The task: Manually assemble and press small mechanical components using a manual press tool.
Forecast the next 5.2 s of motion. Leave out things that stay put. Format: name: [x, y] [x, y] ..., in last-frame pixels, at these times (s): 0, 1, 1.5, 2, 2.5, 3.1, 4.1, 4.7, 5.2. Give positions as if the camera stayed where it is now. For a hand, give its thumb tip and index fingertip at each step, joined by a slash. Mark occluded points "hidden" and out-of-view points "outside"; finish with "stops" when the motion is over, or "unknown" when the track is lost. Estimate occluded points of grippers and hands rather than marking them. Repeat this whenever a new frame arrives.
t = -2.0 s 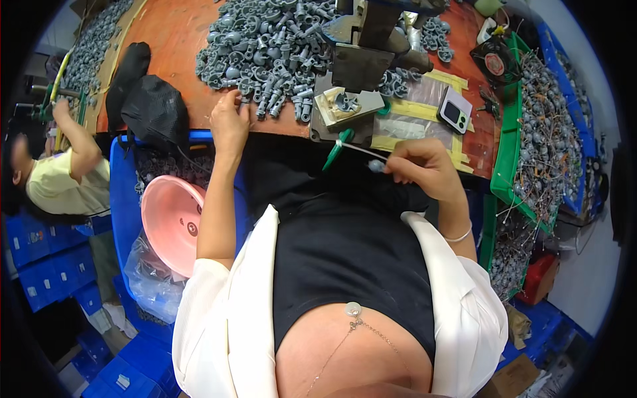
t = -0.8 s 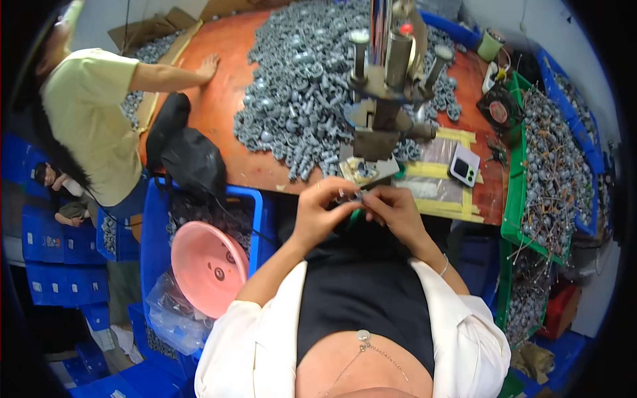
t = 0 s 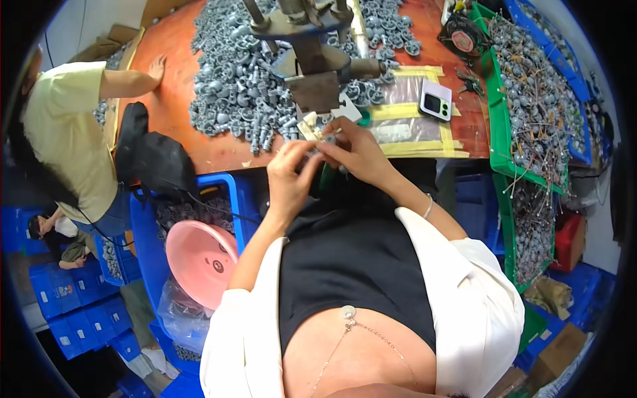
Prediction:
press lever with red knob: [358, 28] outside [363, 31] stops
thin cord with grey ball end: [326, 147] [319, 138] [313, 149] [171, 98] hidden hidden hidden hidden hidden
thin cord with grey ball end: hidden hidden hidden hidden hidden hidden [367, 158] [329, 145] [325, 150]
grey plastic lower half-shell: hidden [322, 126] [322, 128] [160, 92] hidden hidden hidden hidden hidden
grey plastic upper half-shell: [318, 145] [319, 123] [318, 125] [160, 89] hidden hidden hidden hidden hidden
grey plastic lower half-shell: hidden hidden hidden hidden [188, 118] [313, 125] [327, 127] stops
grey plastic upper half-shell: hidden hidden hidden hidden hidden hidden [231, 87] [297, 132] [316, 147]
left hand: [320, 156]/[316, 144] [312, 137]/[312, 127] [306, 153]/[303, 152] [140, 105]/[153, 95] [202, 109]/[194, 110] [302, 139]/[306, 128] [236, 94]/[234, 82] [291, 141]/[293, 126] [311, 153]/[316, 139]
right hand: [324, 147]/[330, 137] [360, 26]/outside [500, 41]/[503, 37] [564, 84]/[562, 87] unknown

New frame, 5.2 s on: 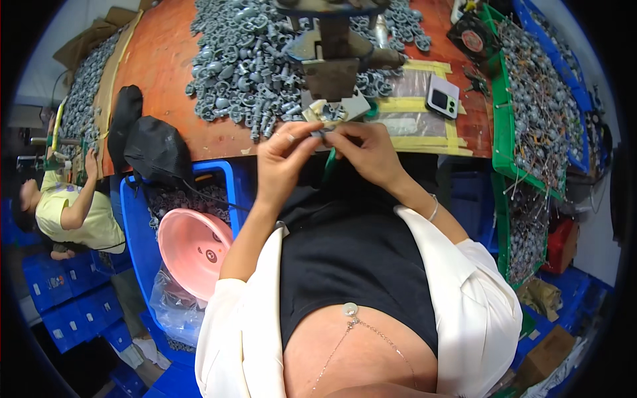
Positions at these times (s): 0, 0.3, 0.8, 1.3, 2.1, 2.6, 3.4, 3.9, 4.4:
thin cord with grey ball end: [329, 137] [355, 159] [332, 131] [345, 133] [320, 134] [144, 70] hidden hidden hidden
grey plastic lower half-shell: [334, 111] [334, 111] [334, 112] [333, 113] [326, 116] [125, 58] hidden hidden hidden
grey plastic upper half-shell: [320, 133] [344, 132] [324, 121] [332, 109] [324, 112] [125, 55] hidden hidden hidden
grey plastic lower half-shell: hidden hidden hidden hidden hidden hidden [189, 108] [293, 111] [331, 113]
left hand: [314, 140]/[321, 126] [296, 138]/[300, 125] [322, 134]/[317, 122] [323, 123]/[326, 111] [315, 136]/[310, 135] [118, 106]/[118, 100] [196, 105]/[188, 101] [282, 118]/[282, 105] [314, 121]/[309, 99]
right hand: [332, 138]/[333, 142] [352, 122]/[352, 123] [332, 126]/[337, 119] [379, 60]/[376, 63] [491, 42]/[491, 35] [548, 74]/[550, 76] unknown

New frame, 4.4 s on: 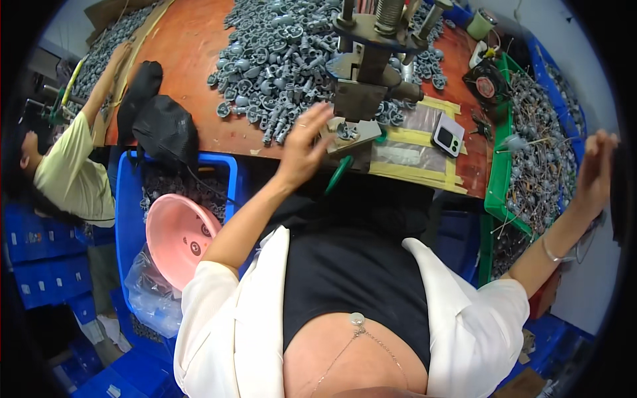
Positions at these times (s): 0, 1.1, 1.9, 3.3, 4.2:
press lever with red knob: [408, 68] [408, 68] [408, 68] [408, 68] [448, 21]
thin cord with grey ball end: [542, 141] [332, 145] [343, 148] [341, 141] [318, 138]
grey plastic upper half-shell: hidden [303, 126] [304, 123] [336, 131] [356, 126]
left hand: [329, 135]/[329, 113] [304, 137]/[300, 117] [307, 133]/[304, 116] [335, 140]/[332, 131] [344, 136]/[346, 130]
right hand: [607, 154]/[604, 134] [341, 153]/[348, 159] [354, 154]/[357, 153] [349, 144]/[354, 145] [442, 13]/[435, 5]

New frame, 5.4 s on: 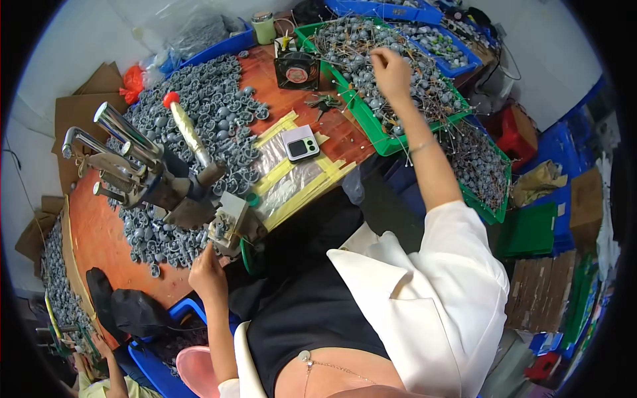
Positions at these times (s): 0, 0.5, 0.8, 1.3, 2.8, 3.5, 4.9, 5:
thin cord with grey ball end: [215, 246] [143, 256] [118, 254] [87, 251] stops
thin cord with grey ball end: hidden hidden hidden hidden hidden [284, 242] [224, 251] [224, 252]
grey plastic lower half-shell: [218, 230] [131, 262] [83, 242] stops
grey plastic upper half-shell: [218, 228] [130, 260] [83, 241] stops
grey plastic lower half-shell: hidden hidden hidden [151, 270] [203, 239] [231, 220] stops
left hand: [215, 259]/[215, 246] [120, 283]/[123, 272] [128, 270]/[120, 269] [155, 269]/[150, 265] [214, 244]/[200, 235] [195, 257]/[189, 250] [220, 259]/[212, 250] [220, 260]/[210, 249]
right hand: [368, 63]/[369, 59] [360, 26]/[359, 29] outside outside outside [276, 220]/[280, 231] [231, 250]/[237, 248] [231, 249]/[237, 248]

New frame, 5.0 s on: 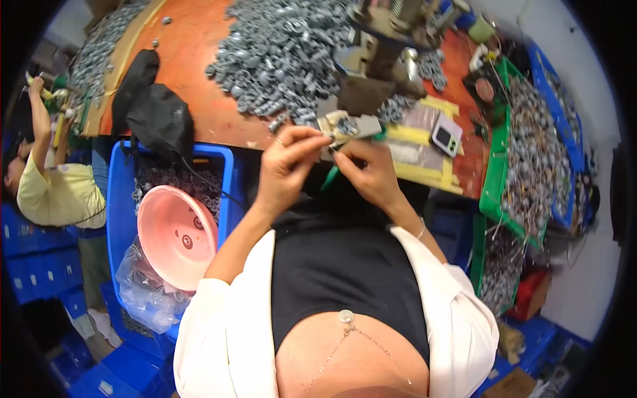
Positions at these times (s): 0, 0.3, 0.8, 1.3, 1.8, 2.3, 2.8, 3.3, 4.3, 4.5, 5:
press lever with red knob: [412, 66] [412, 66] [412, 66] [412, 66] [412, 66] [412, 66] [412, 66] [469, 144] [457, 139] [411, 40] [411, 40]
thin cord with grey ball end: [331, 151] [343, 150] [342, 152] [357, 184] [351, 160] [352, 143] [354, 156] [352, 156] [352, 154] [347, 152] [329, 146]
grey plastic upper half-shell: [322, 140] [316, 133] [324, 146] [348, 151] [341, 148] [348, 128] [351, 128] [349, 127] [346, 126] stops
left hand: [321, 153]/[327, 137] [318, 145]/[315, 128] [326, 154]/[324, 135] [322, 150]/[329, 140] [344, 160]/[344, 142] [342, 135]/[345, 124] [338, 134]/[347, 123] [339, 133]/[345, 124] [328, 131]/[335, 123] [321, 138]/[335, 127] [329, 141]/[331, 137]
right hand: [342, 155]/[346, 159] [350, 158]/[357, 166] [343, 160]/[345, 165] [363, 140]/[358, 144] [348, 145]/[352, 140] [352, 141]/[359, 123] [423, 90]/[413, 86] [435, 150]/[453, 128] [421, 128]/[443, 123] [466, 92]/[474, 80] [420, 211]/[414, 214]

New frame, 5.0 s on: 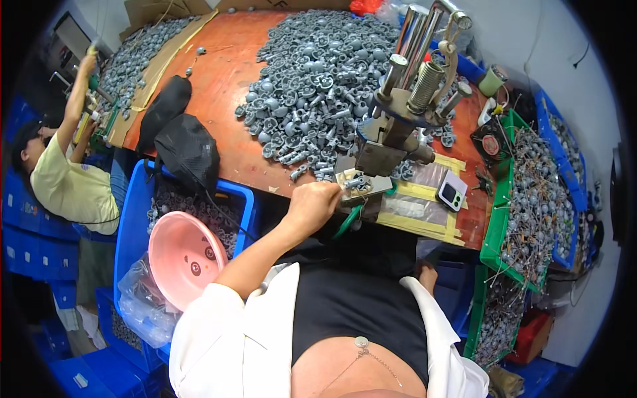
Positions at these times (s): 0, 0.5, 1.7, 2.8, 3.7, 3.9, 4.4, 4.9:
thin cord with grey ball end: [340, 197] [254, 151] [198, 54] hidden hidden hidden hidden hidden
thin cord with grey ball end: hidden hidden hidden hidden hidden [543, 179] [574, 180] [362, 205]
grey plastic lower half-shell: [356, 185] [250, 118] [210, 51] [210, 51] hidden hidden hidden hidden
grey plastic upper half-shell: [355, 183] [250, 115] [210, 50] [210, 50] hidden hidden hidden hidden
grey plastic lower half-shell: hidden hidden [247, 113] [363, 180] stops
grey plastic upper half-shell: hidden hidden hidden hidden hidden hidden [299, 169] [342, 177]
left hand: [341, 192]/[343, 189] [221, 121]/[233, 127] [255, 119]/[251, 110] [355, 191]/[360, 179] [299, 133]/[300, 118] [303, 158]/[300, 141] [312, 175]/[308, 163] [335, 178]/[339, 169]
right hand: [422, 260]/[417, 262] [415, 242]/[409, 245] [409, 252]/[404, 254] [414, 235]/[409, 238] [545, 201]/[540, 203] [553, 175]/[549, 172] [591, 185]/[583, 174] [376, 229]/[372, 228]

